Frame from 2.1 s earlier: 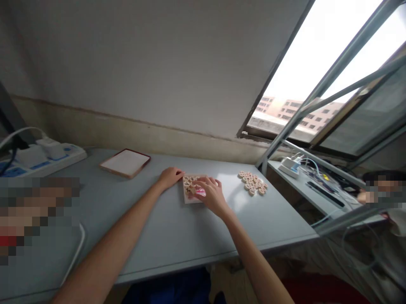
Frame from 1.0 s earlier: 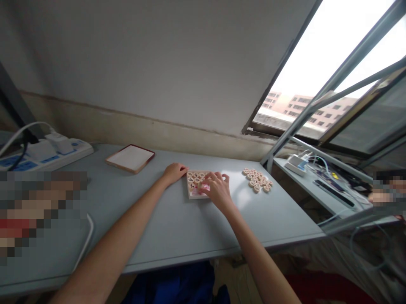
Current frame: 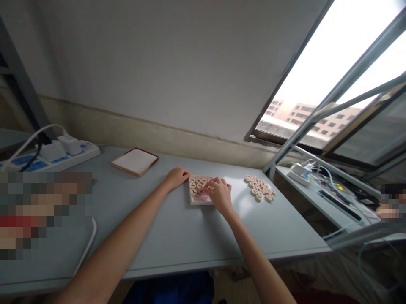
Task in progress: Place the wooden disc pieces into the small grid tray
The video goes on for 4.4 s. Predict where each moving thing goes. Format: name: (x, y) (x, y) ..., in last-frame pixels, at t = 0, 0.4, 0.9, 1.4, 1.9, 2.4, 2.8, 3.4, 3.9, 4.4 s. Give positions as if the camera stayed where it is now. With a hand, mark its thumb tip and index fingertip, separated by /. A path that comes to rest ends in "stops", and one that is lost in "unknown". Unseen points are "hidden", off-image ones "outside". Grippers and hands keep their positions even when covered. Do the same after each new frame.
round wooden chess piece: hidden hidden hidden hidden (252, 192) (237, 199) (211, 191) (206, 193) stops
round wooden chess piece: (259, 197) (259, 197) (259, 197) (259, 197) (259, 197) (259, 197) (259, 197) (259, 197) (258, 205) (224, 194)
right hand: (203, 187)/(205, 189) (204, 187)/(206, 192) (214, 185)/(213, 187) (208, 190)/(207, 189) (255, 195)/(253, 184) (239, 197)/(240, 197) (209, 196)/(210, 187) (225, 188)/(225, 191) (261, 206)/(259, 205) (226, 194)/(227, 191)

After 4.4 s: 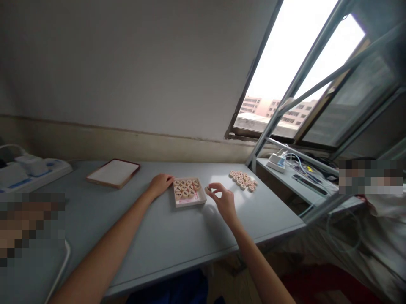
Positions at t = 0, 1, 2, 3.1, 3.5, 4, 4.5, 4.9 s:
round wooden chess piece: (208, 190) (198, 191) stops
round wooden chess piece: hidden hidden (218, 190) (179, 199) stops
right hand: (208, 189)/(210, 186) (226, 186)/(225, 181) (217, 189)/(218, 187) (189, 199)/(187, 201) (221, 184)/(220, 179) (234, 190)/(231, 186) (239, 187)/(237, 184) (248, 190)/(245, 189)

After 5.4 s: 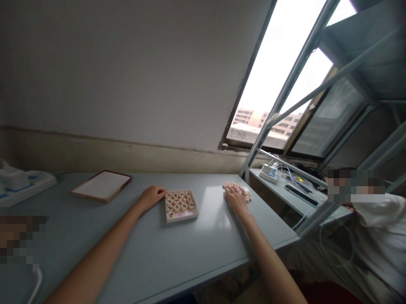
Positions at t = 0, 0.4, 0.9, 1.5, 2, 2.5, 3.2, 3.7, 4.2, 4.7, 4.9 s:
round wooden chess piece: (226, 192) (214, 202) (181, 212) (178, 213) stops
round wooden chess piece: hidden hidden hidden hidden hidden hidden hidden hidden (229, 196) (202, 200) (193, 204)
right hand: (227, 195)/(224, 191) (213, 203)/(212, 201) (188, 208)/(187, 207) (181, 213)/(180, 212) (178, 213)/(180, 213) (182, 212)/(182, 213) (185, 212)/(185, 213) (189, 208)/(190, 210) (229, 195)/(228, 190) (203, 200)/(205, 198) (194, 207)/(194, 201)

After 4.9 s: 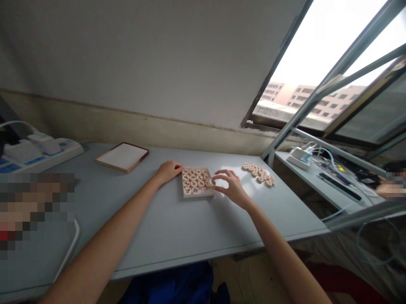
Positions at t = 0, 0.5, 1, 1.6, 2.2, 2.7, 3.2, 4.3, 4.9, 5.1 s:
round wooden chess piece: (211, 183) (203, 190) stops
round wooden chess piece: hidden hidden hidden (234, 185) (210, 189) stops
round wooden chess piece: hidden hidden hidden hidden hidden hidden (246, 172) (230, 160) (190, 168) (187, 169)
right hand: (212, 186)/(212, 180) (213, 192)/(211, 190) (245, 171)/(243, 166) (238, 187)/(232, 186) (212, 191)/(211, 187) (215, 195)/(211, 193) (247, 171)/(250, 165) (231, 158)/(232, 157) (191, 171)/(191, 166) (187, 171)/(186, 167)

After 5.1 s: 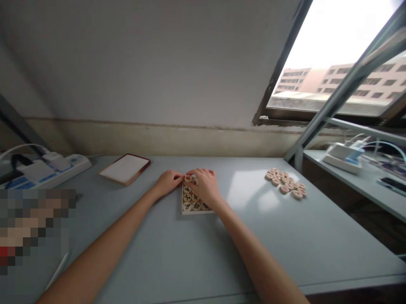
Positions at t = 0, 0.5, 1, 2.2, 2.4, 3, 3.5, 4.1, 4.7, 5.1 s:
round wooden chess piece: hidden hidden (258, 176) (196, 182) stops
round wooden chess piece: hidden hidden hidden (223, 165) (223, 165) (223, 165) (218, 169) (219, 179) (208, 178) (206, 179)
left hand: (187, 176)/(180, 185) (188, 174)/(180, 186) (187, 174)/(182, 185) (186, 177)/(180, 186) (186, 177)/(180, 186) (187, 174)/(179, 185) (191, 185)/(182, 186) (190, 185)/(181, 187) (190, 184)/(181, 188) (188, 180)/(184, 187)
right hand: (188, 181)/(187, 176) (205, 166)/(204, 160) (260, 173)/(263, 173) (195, 182)/(196, 176) (197, 182)/(197, 177) (227, 169)/(227, 165) (219, 170)/(216, 168) (220, 179)/(219, 175) (209, 181)/(209, 174) (207, 186)/(204, 176)

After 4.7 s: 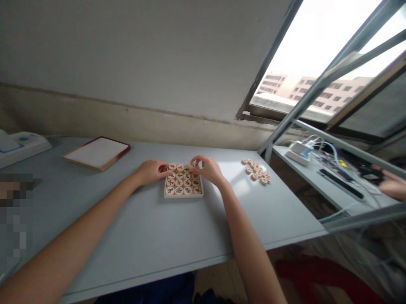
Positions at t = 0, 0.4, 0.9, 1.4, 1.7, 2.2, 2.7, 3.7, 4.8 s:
round wooden chess piece: (192, 166) (192, 167) (191, 169) (185, 173) stops
round wooden chess piece: (245, 161) (245, 161) (245, 161) (245, 161) (245, 161) (245, 161) (242, 163) (236, 165) (199, 162)
left hand: (174, 173)/(164, 176) (172, 169)/(168, 176) (170, 165)/(163, 175) (172, 166)/(167, 174) (172, 166)/(169, 172) (172, 165)/(168, 174) (169, 180)/(162, 190) (169, 181)/(165, 191) (174, 173)/(169, 181)
right hand: (193, 171)/(193, 164) (191, 175)/(188, 165) (194, 173)/(190, 164) (193, 173)/(189, 165) (191, 173)/(190, 168) (205, 159)/(201, 154) (235, 165)/(236, 163) (237, 164)/(238, 163) (198, 166)/(197, 159)

